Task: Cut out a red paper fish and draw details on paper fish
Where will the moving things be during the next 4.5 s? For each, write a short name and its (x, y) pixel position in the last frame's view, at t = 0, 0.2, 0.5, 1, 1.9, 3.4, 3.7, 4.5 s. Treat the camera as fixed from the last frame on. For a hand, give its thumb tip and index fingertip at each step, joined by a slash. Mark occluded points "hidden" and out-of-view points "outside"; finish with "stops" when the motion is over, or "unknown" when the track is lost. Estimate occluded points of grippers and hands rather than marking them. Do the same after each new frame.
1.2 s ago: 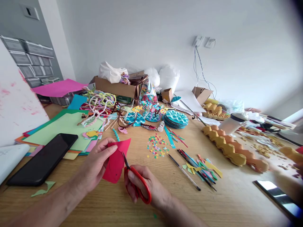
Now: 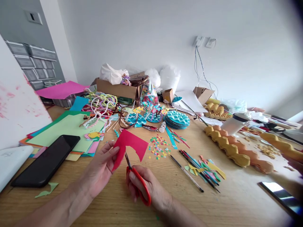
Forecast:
red-handled scissors: (134, 176) (139, 184) (142, 186) (143, 189) (143, 190) stops
red paper fish cutout: (125, 146) (128, 151) (131, 158) (133, 161) (133, 163) stops
right hand: (129, 169)/(129, 184) (129, 170)/(130, 184) (130, 171)/(129, 185) (134, 172)/(124, 186) (135, 174)/(129, 189) (129, 174)/(130, 181) stops

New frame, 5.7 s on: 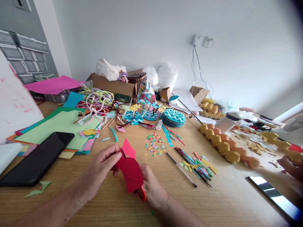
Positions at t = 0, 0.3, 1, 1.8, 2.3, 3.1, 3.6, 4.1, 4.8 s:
red-handled scissors: (142, 192) (141, 193) (140, 167) (140, 159) (144, 156) (146, 157) (145, 158) (139, 167) (131, 173)
red paper fish cutout: (130, 168) (129, 169) (130, 172) (119, 174) (118, 177) (119, 158) (119, 154) (109, 141) (105, 148)
left hand: (124, 152)/(121, 163) (124, 153)/(121, 164) (125, 153)/(121, 163) (129, 158)/(125, 161) (132, 166)/(125, 162) (133, 163)/(128, 166) (130, 158)/(128, 163) (126, 143)/(124, 148) (122, 145)/(120, 147)
right hand: (127, 177)/(132, 184) (125, 176)/(125, 186) (132, 159)/(129, 175) (132, 162)/(137, 162) (132, 161)/(138, 159) (134, 158)/(139, 155) (131, 162)/(138, 157) (131, 160)/(133, 170) (125, 167)/(128, 180)

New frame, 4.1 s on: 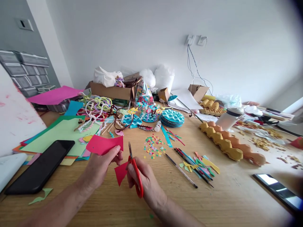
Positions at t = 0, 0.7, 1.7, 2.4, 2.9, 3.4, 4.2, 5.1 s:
red-handled scissors: (135, 170) (127, 176) (127, 175) (127, 174) (128, 174) (129, 175) stops
red paper fish cutout: (105, 146) (102, 153) hidden hidden (102, 152) (102, 150) (102, 150) (102, 147)
right hand: (126, 164)/(129, 173) (121, 171)/(125, 183) stops

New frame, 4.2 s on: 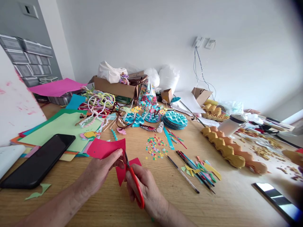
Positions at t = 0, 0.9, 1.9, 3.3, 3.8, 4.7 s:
red paper fish cutout: (106, 148) (107, 145) (108, 144) (108, 143) (108, 144) (115, 155)
left hand: (123, 150)/(123, 154) (124, 151)/(123, 154) (123, 152)/(122, 156) (122, 152)/(122, 157) (122, 153)/(121, 157) (118, 153)/(117, 157)
right hand: (124, 169)/(127, 185) (123, 171)/(127, 186) (122, 173)/(129, 186) (119, 175)/(132, 188) (119, 175)/(132, 187) (127, 175)/(136, 184)

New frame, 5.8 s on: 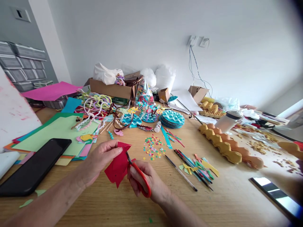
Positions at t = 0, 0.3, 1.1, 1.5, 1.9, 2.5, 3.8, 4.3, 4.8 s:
red paper fish cutout: (118, 166) (119, 167) (118, 168) (116, 170) (114, 171) (114, 172) (109, 174) (108, 174) (105, 176)
left hand: (128, 149)/(126, 152) (128, 150)/(127, 154) (126, 150)/(125, 156) (125, 151)/(123, 156) (124, 151)/(122, 156) (126, 153)/(123, 158) (124, 153)/(121, 159) (124, 154)/(119, 160) (123, 156)/(119, 161)
right hand: (130, 165)/(131, 179) (129, 165)/(131, 179) (128, 167)/(130, 181) (127, 167)/(131, 183) (126, 168)/(130, 183) (125, 169)/(129, 181) (121, 171)/(129, 184) stops

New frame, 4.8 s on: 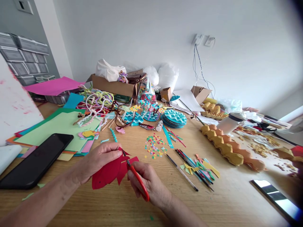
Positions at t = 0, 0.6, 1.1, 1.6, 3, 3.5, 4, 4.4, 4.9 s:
red-handled scissors: (135, 175) (136, 176) (134, 175) (133, 176) (138, 163) (155, 153) (146, 159) (144, 160) (132, 174)
red paper fish cutout: (107, 173) (107, 173) (104, 174) (100, 175) (116, 181) (129, 148) (124, 148) (123, 145) (112, 133)
left hand: (126, 154)/(122, 158) (126, 154)/(121, 161) (124, 154)/(115, 162) (123, 159)/(113, 165) (127, 174)/(128, 164) (112, 132)/(120, 137) unknown
right hand: (125, 169)/(132, 182) (125, 171)/(132, 183) (123, 172)/(132, 184) (123, 176)/(132, 185) (123, 175)/(133, 165) (143, 153)/(148, 150) (132, 161)/(139, 158) (130, 163)/(137, 160) (124, 174)/(128, 184)

